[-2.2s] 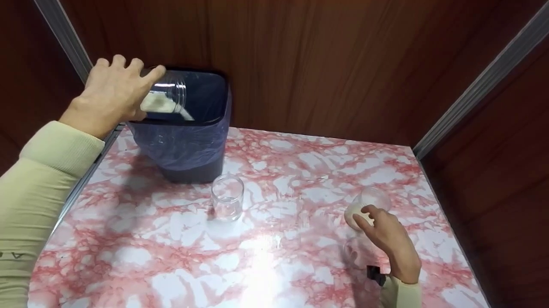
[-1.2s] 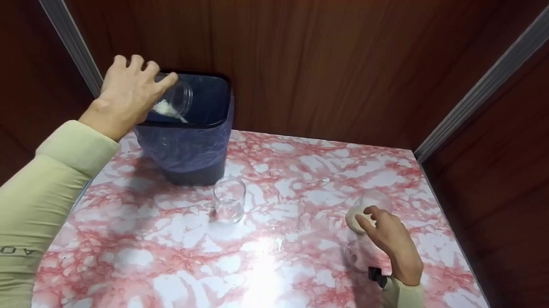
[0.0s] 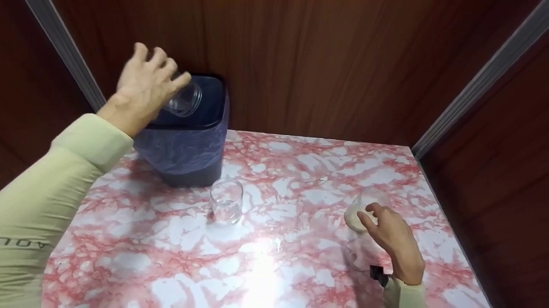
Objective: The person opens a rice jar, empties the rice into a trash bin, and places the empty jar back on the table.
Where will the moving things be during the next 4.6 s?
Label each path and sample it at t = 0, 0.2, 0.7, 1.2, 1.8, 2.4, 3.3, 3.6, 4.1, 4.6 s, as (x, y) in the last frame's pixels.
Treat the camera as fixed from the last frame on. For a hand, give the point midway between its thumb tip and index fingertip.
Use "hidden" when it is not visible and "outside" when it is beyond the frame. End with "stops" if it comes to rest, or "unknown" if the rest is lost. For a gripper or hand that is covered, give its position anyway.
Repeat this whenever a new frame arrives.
clear plastic jar: (176, 92) (173, 89) (165, 91) (176, 105) (187, 133) (219, 183) (265, 213) (264, 211) stops
clear plastic jar: (365, 212) (365, 212) (365, 212) (365, 212) (365, 212) (365, 212) (365, 212) (365, 212) (361, 212) (351, 210)
clear plastic jar lid: (373, 201) (373, 201) (373, 201) (373, 201) (373, 201) (373, 201) (373, 201) (373, 201) (370, 200) (362, 198)
left hand: (178, 87) (171, 83) (166, 94) (176, 110) (191, 136) (226, 183) (266, 212) (265, 209) (262, 209) (261, 205)
right hand: (366, 209) (366, 207) (372, 197) (371, 192) (368, 190) (365, 191) (363, 192) (363, 192) (363, 192) (358, 189)

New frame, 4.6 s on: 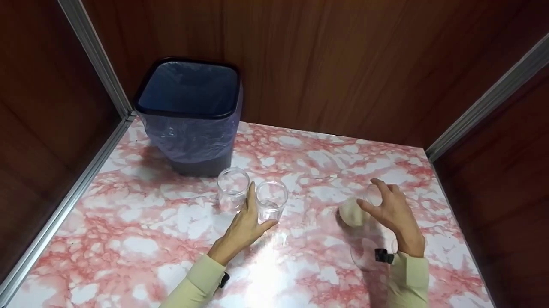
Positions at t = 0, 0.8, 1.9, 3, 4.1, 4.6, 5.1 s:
clear plastic jar: (361, 209) (314, 218) (302, 228) (300, 224) (298, 232) stops
clear plastic jar lid: (373, 197) (328, 205) (316, 222) (315, 214) (314, 225) (313, 219) (312, 224)
left hand: (269, 198) (317, 219) (308, 225) (304, 222) (302, 230) stops
right hand: (369, 188) (323, 199) (306, 218) (311, 198) (307, 203) (310, 208) (305, 207)

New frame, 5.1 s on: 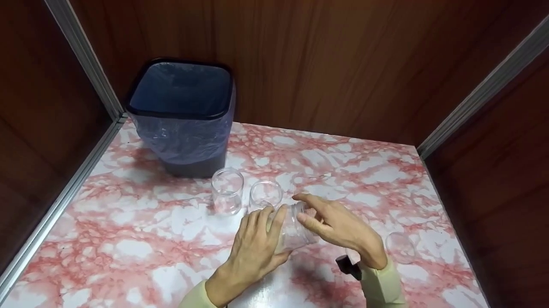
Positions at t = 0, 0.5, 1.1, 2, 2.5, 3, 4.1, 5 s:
clear plastic jar: (290, 229) (289, 228) (289, 225) (251, 189) (223, 161) (190, 134) (151, 89) (141, 84)
clear plastic jar lid: (307, 222) (306, 221) (308, 217) (340, 214) (347, 215) (354, 218) (357, 222) (357, 222)
left hand: (293, 227) (293, 227) (295, 222) (255, 186) (227, 160) (195, 134) (156, 88) (143, 82)
right hand: (299, 206) (302, 202) (303, 212) (332, 201) (338, 210) (344, 209) (348, 214) (348, 215)

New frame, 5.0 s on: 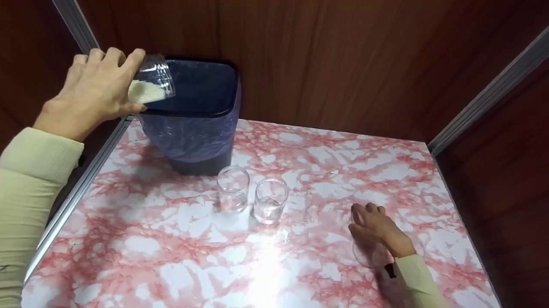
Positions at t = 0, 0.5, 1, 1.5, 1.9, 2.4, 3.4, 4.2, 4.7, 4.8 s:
clear plastic jar: (146, 83) (146, 85) (149, 86) (149, 86) (150, 85) (154, 84) (158, 85) (164, 85) stops
left hand: (147, 81) (146, 84) (149, 85) (148, 85) (149, 84) (151, 83) (159, 82) (163, 79) (173, 79) (176, 81)

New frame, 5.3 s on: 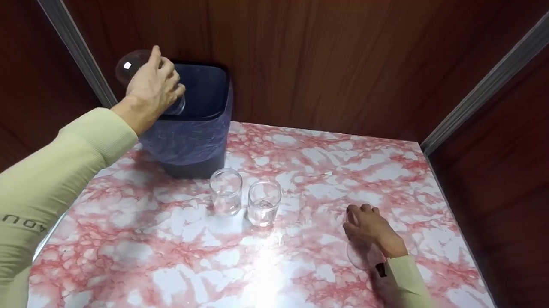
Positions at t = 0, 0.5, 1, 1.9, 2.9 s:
clear plastic jar: (151, 81) (158, 84) (160, 80) (147, 108) (170, 193)
left hand: (176, 91) (163, 80) (162, 77) (151, 109) (172, 191)

